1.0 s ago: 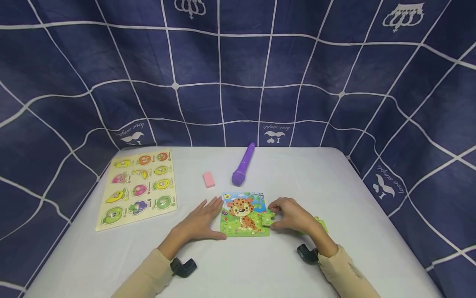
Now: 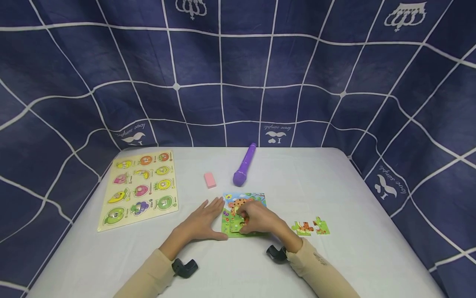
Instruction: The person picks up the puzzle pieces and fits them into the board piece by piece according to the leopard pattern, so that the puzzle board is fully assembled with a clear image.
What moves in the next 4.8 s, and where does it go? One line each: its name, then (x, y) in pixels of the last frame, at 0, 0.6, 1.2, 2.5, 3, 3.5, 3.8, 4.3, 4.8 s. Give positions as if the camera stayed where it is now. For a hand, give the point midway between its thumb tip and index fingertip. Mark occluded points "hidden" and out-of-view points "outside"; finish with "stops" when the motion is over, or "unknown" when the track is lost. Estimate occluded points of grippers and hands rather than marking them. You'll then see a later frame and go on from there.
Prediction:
right hand: (236, 228) (230, 229) (230, 227) (232, 226) (234, 226) (254, 225) (272, 225) (293, 226) (306, 231)

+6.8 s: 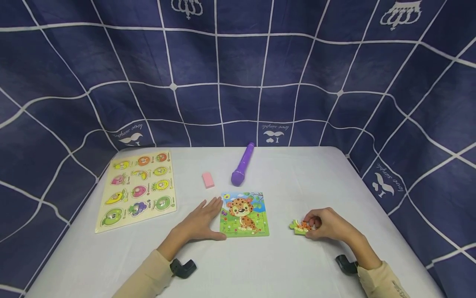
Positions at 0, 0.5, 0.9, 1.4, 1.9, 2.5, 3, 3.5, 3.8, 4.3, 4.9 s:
jigsaw piece with orange leopard body: (300, 227) (298, 226) (287, 223) (264, 222) (249, 223) (246, 223) stops
right hand: (305, 233) (302, 231) (291, 230) (267, 227) (250, 229) stops

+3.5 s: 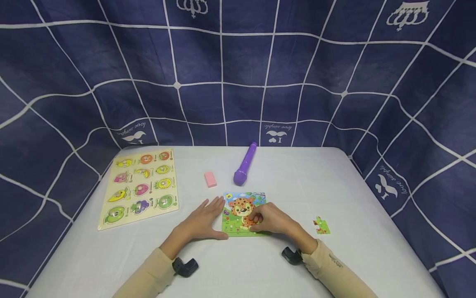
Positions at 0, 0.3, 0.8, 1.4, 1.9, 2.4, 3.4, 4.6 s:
right hand: (247, 230) (247, 229) (247, 230) (249, 229) (253, 229) (270, 225) (312, 224) (324, 232)

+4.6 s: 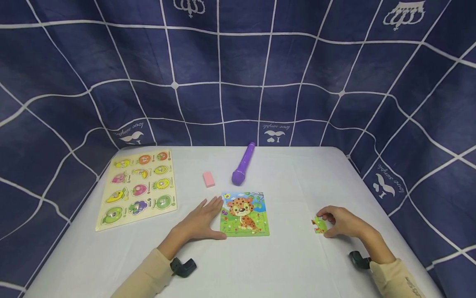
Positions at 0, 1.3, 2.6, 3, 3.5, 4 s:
green jigsaw piece with leopard tail: (320, 224) (317, 224) (265, 222) (260, 224) (259, 225) hidden
right hand: (322, 231) (318, 230) (266, 226) (258, 227) (257, 227) unknown

